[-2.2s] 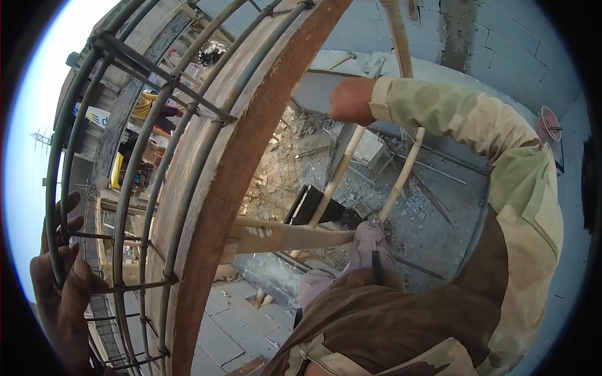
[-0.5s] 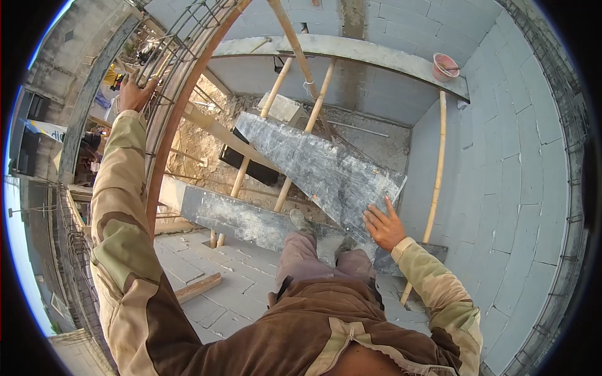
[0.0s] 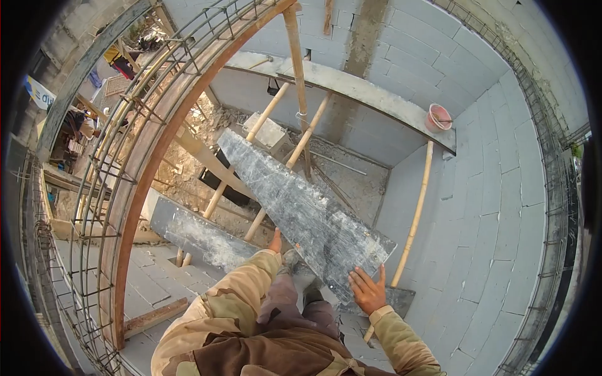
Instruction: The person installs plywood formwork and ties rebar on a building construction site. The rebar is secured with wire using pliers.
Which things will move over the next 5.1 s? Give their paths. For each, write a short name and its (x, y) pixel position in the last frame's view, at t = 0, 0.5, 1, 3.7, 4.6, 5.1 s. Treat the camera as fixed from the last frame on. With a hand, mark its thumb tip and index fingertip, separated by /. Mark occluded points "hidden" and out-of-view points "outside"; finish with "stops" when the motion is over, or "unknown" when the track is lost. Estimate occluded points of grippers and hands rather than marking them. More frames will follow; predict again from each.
long dark gray plywood board: (306, 214) (278, 197) (281, 198) hidden hidden hidden
left hand: (280, 224)/(282, 235) (292, 233)/(304, 242) (293, 233)/(305, 241) (553, 247)/(548, 256) (581, 152)/(575, 153) (560, 114)/(553, 117)
right hand: (355, 285)/(351, 279) (341, 240)/(345, 231) (315, 202)/(334, 202) unknown

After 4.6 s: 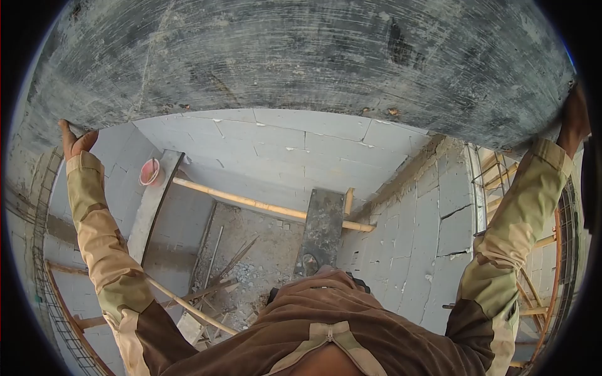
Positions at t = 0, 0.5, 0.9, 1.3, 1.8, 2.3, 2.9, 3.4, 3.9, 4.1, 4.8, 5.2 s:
long dark gray plywood board: (301, 61) (269, 78) (288, 94) (183, 164) (185, 135) (200, 108) (218, 127) (244, 159) (260, 162) (243, 153) (219, 134) (219, 134)
left hand: (66, 114)/(79, 108) (54, 154)/(65, 145) (62, 160)/(65, 161) (81, 173)/(94, 168) (125, 116)/(133, 124) (137, 84)/(139, 96) (290, 279)/(295, 287) (273, 267)/(275, 272) (312, 301)/(317, 309) (312, 296)/(316, 302) (280, 269)/(286, 273) (262, 277)/(267, 279)

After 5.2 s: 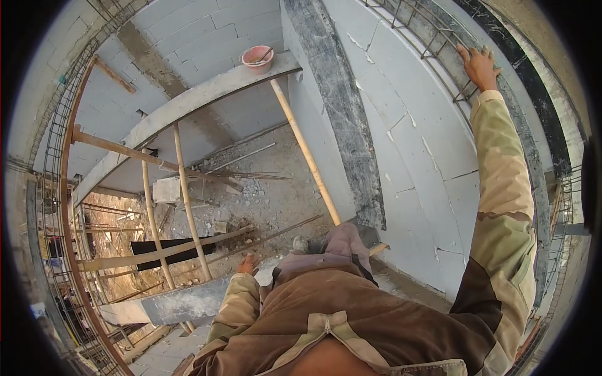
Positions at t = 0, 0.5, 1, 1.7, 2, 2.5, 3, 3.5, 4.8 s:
left hand: (250, 253)/(252, 255) (252, 250)/(252, 253) (282, 53)/(280, 53) outside outside outside outside outside (244, 47)/(244, 50)
right hand: (461, 49)/(474, 50) (465, 57)/(463, 51) (464, 56)/(465, 51) (445, 33)/(455, 45) (450, 37)/(462, 50) outside outside outside (263, 66)/(264, 69)

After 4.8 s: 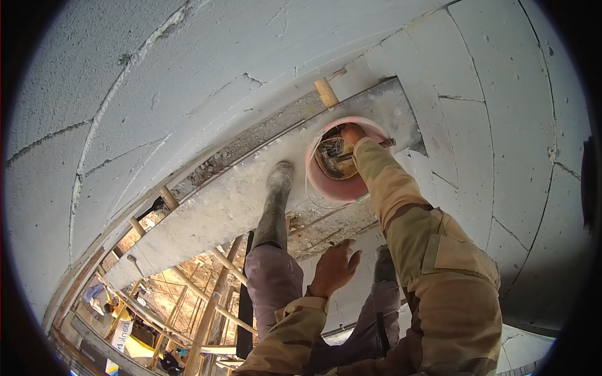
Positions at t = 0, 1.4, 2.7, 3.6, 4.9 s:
claw hammer: (362, 150) (362, 150) (370, 169) (442, 294) outside
small bunch of nails: hidden (330, 221) (314, 219) (408, 306) hidden
left hand: (360, 252)/(353, 241) (326, 215)/(336, 213) (322, 215)/(324, 205) (421, 305)/(417, 290) unknown
right hand: (339, 131)/(341, 132) (334, 228)/(331, 223) (372, 176)/(374, 173) (428, 314)/(423, 317) outside

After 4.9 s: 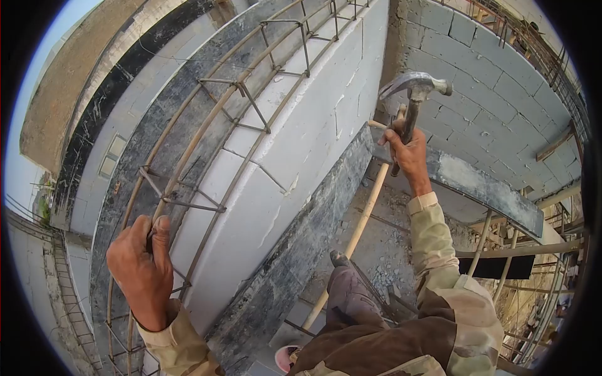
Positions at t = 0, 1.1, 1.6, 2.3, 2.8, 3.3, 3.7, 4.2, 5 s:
claw hammer: (410, 118) hidden hidden (405, 3) (403, 49) (384, 73) (386, 85) (382, 84) (383, 89)

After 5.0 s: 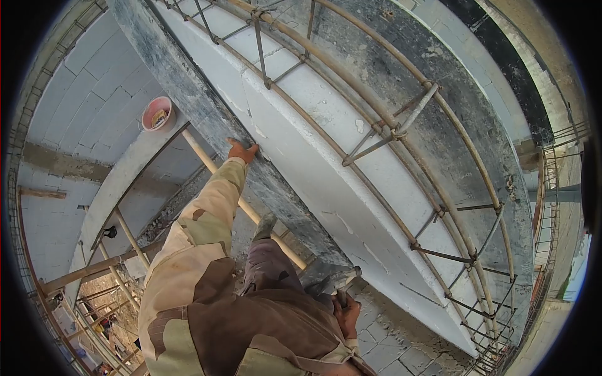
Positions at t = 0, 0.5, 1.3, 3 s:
long dark gray plywood board: (226, 136) (226, 136) (219, 125) (223, 135)
claw hammer: (342, 290) (321, 245) (310, 230) (332, 236)
left hand: (257, 146)/(224, 137) (229, 194)/(232, 191) (261, 208)/(265, 209) (226, 179)/(243, 181)
right hand: (333, 297)/(338, 298) (318, 252)/(322, 247) (313, 232)/(317, 227) (335, 249)/(338, 241)

